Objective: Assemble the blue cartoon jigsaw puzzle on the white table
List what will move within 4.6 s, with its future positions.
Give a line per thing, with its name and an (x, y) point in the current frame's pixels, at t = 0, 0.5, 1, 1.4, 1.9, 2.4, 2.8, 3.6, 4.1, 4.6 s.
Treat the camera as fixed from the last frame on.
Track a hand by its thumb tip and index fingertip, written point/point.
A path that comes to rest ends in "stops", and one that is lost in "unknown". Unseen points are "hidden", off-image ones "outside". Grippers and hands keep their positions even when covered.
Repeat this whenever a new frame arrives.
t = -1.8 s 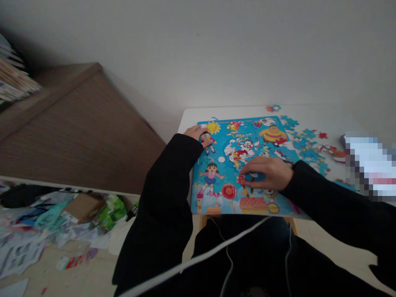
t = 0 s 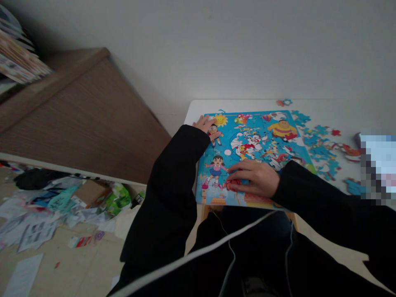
right hand: (232, 186)/(228, 181) (231, 187)/(226, 182) (231, 188)/(224, 186) (231, 187)/(225, 187) (230, 186)/(227, 182) (232, 183)/(223, 176) (233, 180)/(225, 176) (230, 185)/(222, 173) (231, 185)/(226, 179) (230, 186)/(225, 183)

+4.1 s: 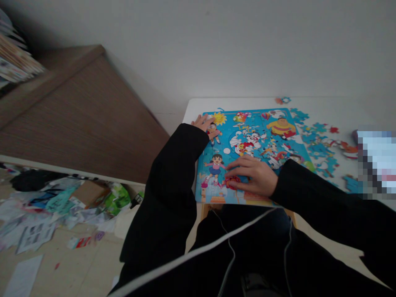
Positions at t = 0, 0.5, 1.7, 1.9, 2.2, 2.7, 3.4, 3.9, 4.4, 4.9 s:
right hand: (230, 183)/(226, 178) (230, 184)/(225, 181) (231, 182)/(225, 180) (233, 173)/(226, 172) (236, 169)/(227, 169) (236, 171)/(228, 170) (230, 187)/(222, 178) (231, 186)/(236, 180) (240, 184)/(235, 180) (237, 188)/(234, 180)

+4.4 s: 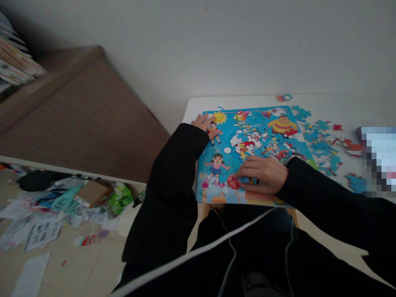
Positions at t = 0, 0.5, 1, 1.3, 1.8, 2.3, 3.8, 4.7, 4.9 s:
blue jigsaw piece with red patch: hidden hidden hidden hidden hidden hidden hidden (286, 148) (268, 157)
right hand: (241, 184)/(236, 179) (238, 187)/(235, 179) (237, 185)/(232, 180) (237, 186)/(230, 179) (241, 184)/(234, 178) (243, 188)/(235, 180) (241, 185)/(236, 179) (285, 149)/(281, 138) (270, 162)/(261, 150)

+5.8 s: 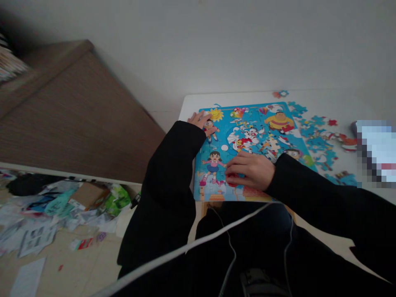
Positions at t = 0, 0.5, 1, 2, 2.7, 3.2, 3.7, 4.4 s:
blue jigsaw piece with red patch: (231, 176) (232, 176) (238, 170) (240, 176) stops
right hand: (227, 180)/(226, 176) (225, 181)/(223, 175) (234, 170)/(226, 164) (232, 182)/(232, 179) (234, 181)/(232, 179) (256, 181)/(243, 176) (256, 188)/(243, 182) (323, 188)/(306, 175)

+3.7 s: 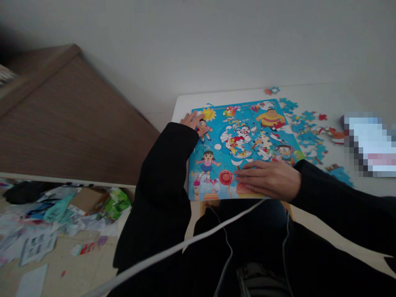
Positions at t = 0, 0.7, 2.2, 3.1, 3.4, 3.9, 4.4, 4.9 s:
blue, red and white jigsaw piece: hidden hidden hidden (266, 129) (261, 138) (230, 178) stops
right hand: (248, 185)/(236, 180) (313, 182)/(296, 170) (326, 165)/(309, 145) (270, 127)/(261, 125) (265, 134)/(260, 134) (234, 179)/(230, 179) (232, 180)/(230, 181) (237, 185)/(228, 181)

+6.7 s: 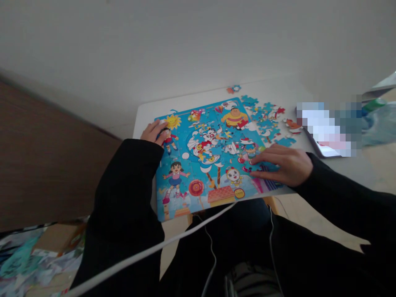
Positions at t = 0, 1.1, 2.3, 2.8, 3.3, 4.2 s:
right hand: (252, 173)/(252, 165) (248, 167)/(245, 157) (245, 162)/(239, 162) (244, 166)/(237, 166) (247, 168)/(237, 165) (246, 128)/(238, 122)

